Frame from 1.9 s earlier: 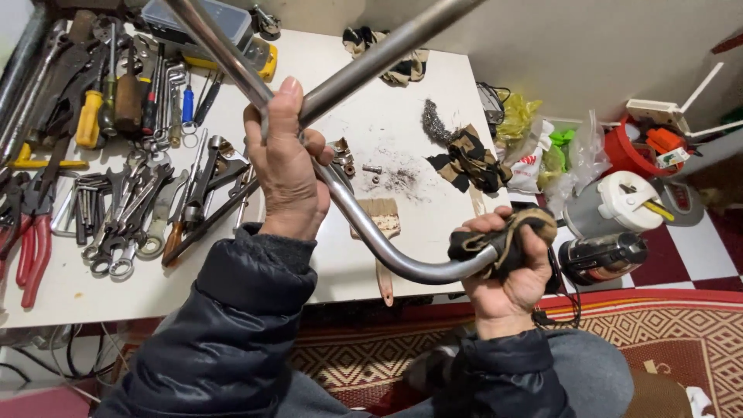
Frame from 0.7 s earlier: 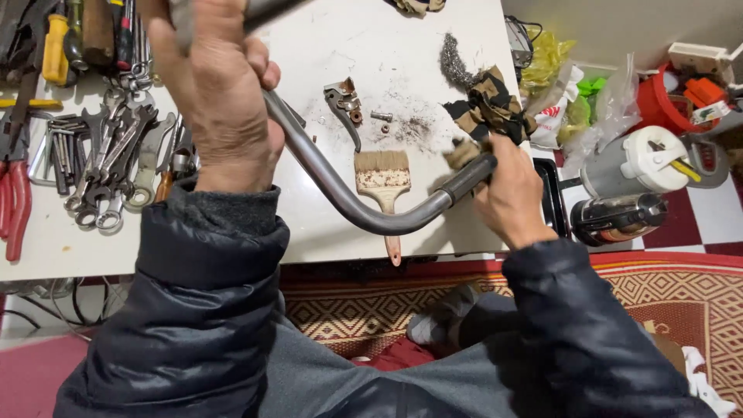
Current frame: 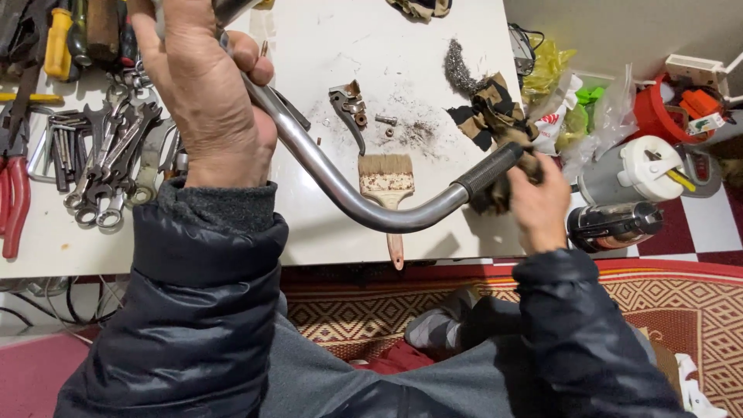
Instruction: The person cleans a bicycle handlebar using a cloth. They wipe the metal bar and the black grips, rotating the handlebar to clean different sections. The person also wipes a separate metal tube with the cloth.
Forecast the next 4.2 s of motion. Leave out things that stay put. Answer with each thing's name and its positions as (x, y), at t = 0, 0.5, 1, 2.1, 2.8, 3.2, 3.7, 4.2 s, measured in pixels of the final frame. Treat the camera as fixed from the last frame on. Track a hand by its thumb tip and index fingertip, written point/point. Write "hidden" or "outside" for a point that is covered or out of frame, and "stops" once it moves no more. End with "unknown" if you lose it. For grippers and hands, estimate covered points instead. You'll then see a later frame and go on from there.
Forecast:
silver bicycle handlebar with stem and black grips: (236, 64) (246, 66) (239, 50) (256, 53) (279, 55) (280, 46) (266, 37) (297, 41)
black and tan striped cloth: (504, 183) (491, 169) (500, 185) (539, 178) (528, 197) (491, 196) (482, 206) (391, 213)
left hand: outside outside outside outside (272, 1)/outside (313, 11)/outside (296, 1)/outside (336, 3)/(310, 4)
right hand: (513, 171)/(523, 151) (498, 162)/(498, 166) (531, 160)/(516, 150) (577, 158)/(544, 146) (548, 169)/(541, 155) (499, 169)/(498, 167) (503, 173)/(489, 175) (387, 223)/(411, 182)

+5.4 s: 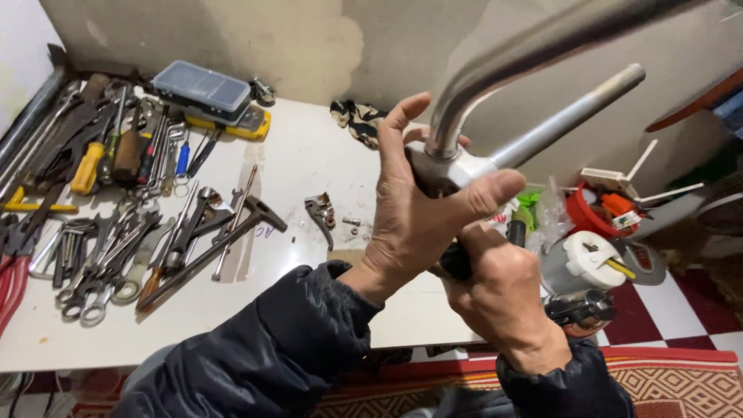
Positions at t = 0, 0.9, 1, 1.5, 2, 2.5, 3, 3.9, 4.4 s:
silver bicycle handlebar with stem and black grips: (450, 170) (624, 136) (627, 138) (505, 182) (467, 197) (442, 187) (451, 194) (451, 204) (452, 215)
black and tan striped cloth: (455, 260) (538, 269) (555, 276) (542, 308) (518, 278) (577, 220) (463, 227) (545, 214) (485, 228)
left hand: (504, 195)/(427, 94) (467, 203)/(483, 136) (485, 196)/(511, 116) (469, 219)/(468, 213) (452, 197)/(449, 219) (443, 192)/(435, 199) (449, 198)/(437, 210) (431, 215)/(438, 217) (446, 239)/(443, 232)
right hand: (436, 264)/(450, 235) (495, 279)/(509, 241) (505, 293)/(516, 254) (508, 314)/(514, 306) (492, 258)/(492, 263) (576, 211)/(582, 208) (443, 230)/(465, 194) (574, 198)/(527, 178) (497, 228)/(478, 221)

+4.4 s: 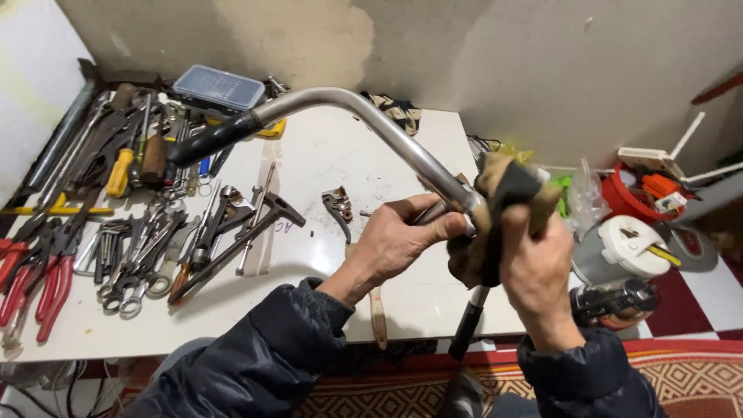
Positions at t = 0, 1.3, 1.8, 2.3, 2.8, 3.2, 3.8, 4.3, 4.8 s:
silver bicycle handlebar with stem and black grips: (467, 203) (403, 151) (383, 136) (361, 131) (334, 126) (333, 126) (355, 135) (365, 139) (337, 135)
black and tan striped cloth: (502, 215) (565, 256) (490, 277) (503, 256) (540, 245) (523, 241) (473, 247) (488, 244) (502, 273)
left hand: (460, 227)/(460, 221) (382, 164)/(402, 172) (353, 140)/(366, 172) (327, 133)/(369, 153) (302, 124)/(344, 142) (302, 126)/(346, 143) (326, 139)/(356, 160) (335, 145)/(365, 165) (304, 130)/(359, 141)
right hand: (512, 213)/(496, 208) (565, 251)/(557, 244) (484, 258)/(487, 261) (484, 250)/(494, 261) (538, 240)/(550, 220) (532, 234)/(537, 216) (456, 248)/(468, 243) (472, 246)/(483, 238) (510, 254)/(491, 254)

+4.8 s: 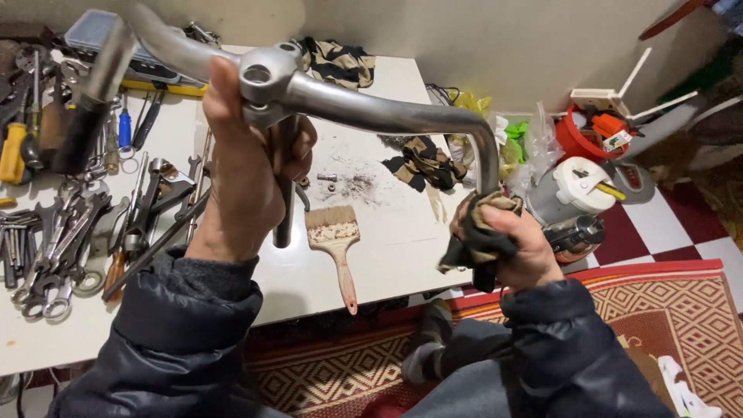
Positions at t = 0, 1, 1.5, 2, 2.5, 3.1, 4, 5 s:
silver bicycle handlebar with stem and black grips: (269, 81) (287, 85) (224, 62) (250, 67) (216, 57) (221, 63) (257, 77) (256, 79)
black and tan striped cloth: (478, 235) (457, 198) (478, 238) (461, 212) (481, 220) (505, 194) (470, 204) (456, 208)
left hand: (216, 74)/(303, 91) (243, 78)/(309, 104) (166, 63)/(272, 82) (199, 64)/(284, 79) (158, 62)/(267, 87) (167, 78)/(276, 82) (207, 78)/(295, 66) (218, 88)/(280, 83)
right hand: (486, 213)/(466, 214) (441, 198)/(462, 191) (481, 227)/(458, 206) (447, 217)/(460, 207) (512, 191)/(472, 181) (539, 168)/(496, 166) (449, 207)/(469, 197) (445, 207)/(451, 197)

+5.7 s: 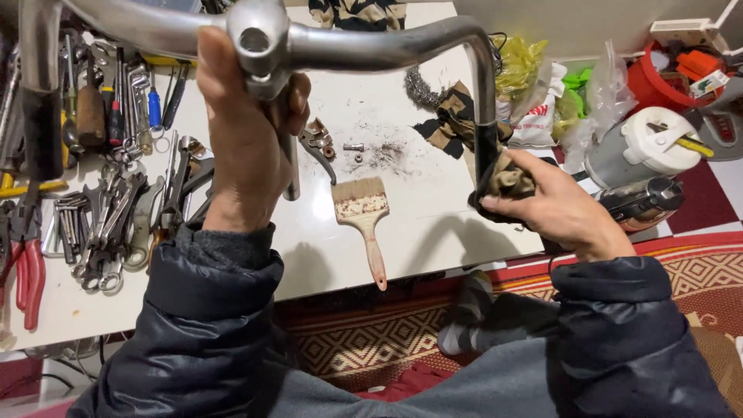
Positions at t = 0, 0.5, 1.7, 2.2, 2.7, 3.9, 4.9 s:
silver bicycle handlebar with stem and black grips: (260, 41) outside (209, 83) (241, 105) (267, 126) (360, 134) (424, 143)
black and tan striped cloth: (504, 183) (498, 195) (469, 257) (485, 152) (335, 116) (450, 60) outside
left hand: (211, 49)/(287, 58) outside (176, 24)/(245, 45) (225, 46)/(285, 75) (177, 27)/(276, 133) (259, 46)/(405, 112) (370, 43)/(434, 125)
right hand: (492, 208)/(486, 161) (485, 204)/(490, 175) (451, 278)/(441, 241) (458, 186)/(522, 94) (306, 108)/(325, 100) (422, 37)/(441, 21) outside

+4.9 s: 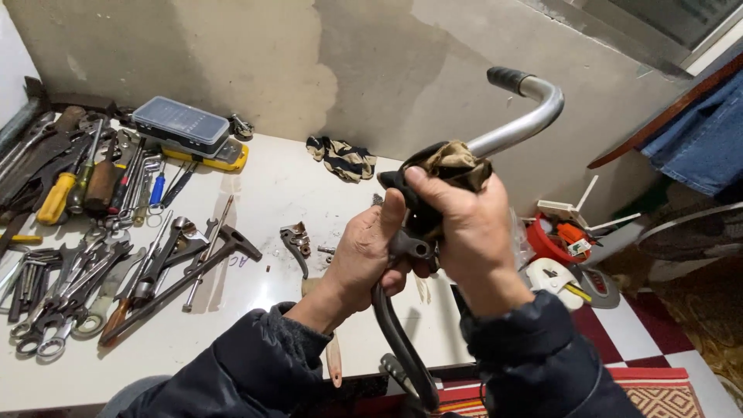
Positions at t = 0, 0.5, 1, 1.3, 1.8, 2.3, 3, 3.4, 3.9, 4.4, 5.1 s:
silver bicycle handlebar with stem and black grips: (409, 244) (415, 244) (415, 244) (412, 242) (418, 247) (444, 245) (470, 269) (467, 273) (454, 264) (466, 274) (432, 270)
black and tan striped cloth: (441, 176) (494, 147) (543, 128) (433, 178) (550, 135) (523, 169) (594, 128) (609, 129) (593, 162) (600, 129) (572, 112)
left hand: (386, 187)/(413, 235) (402, 192)/(420, 228) (398, 190)/(422, 229) (399, 186)/(416, 228) (429, 209)/(424, 237) (489, 228)/(472, 243) (511, 274)/(507, 273) (509, 279)/(503, 277) (496, 264)/(490, 268) (506, 278)/(498, 279) (472, 270)/(468, 271)
right hand: (408, 172)/(427, 167) (498, 115)/(498, 126) (573, 88)/(555, 94) (415, 170)/(411, 178) (565, 93)/(554, 112) (501, 146)/(519, 154) (591, 149)/(614, 129) (591, 120)/(588, 125) (579, 153)/(575, 144) (580, 145)/(570, 136) (583, 79)/(570, 82)

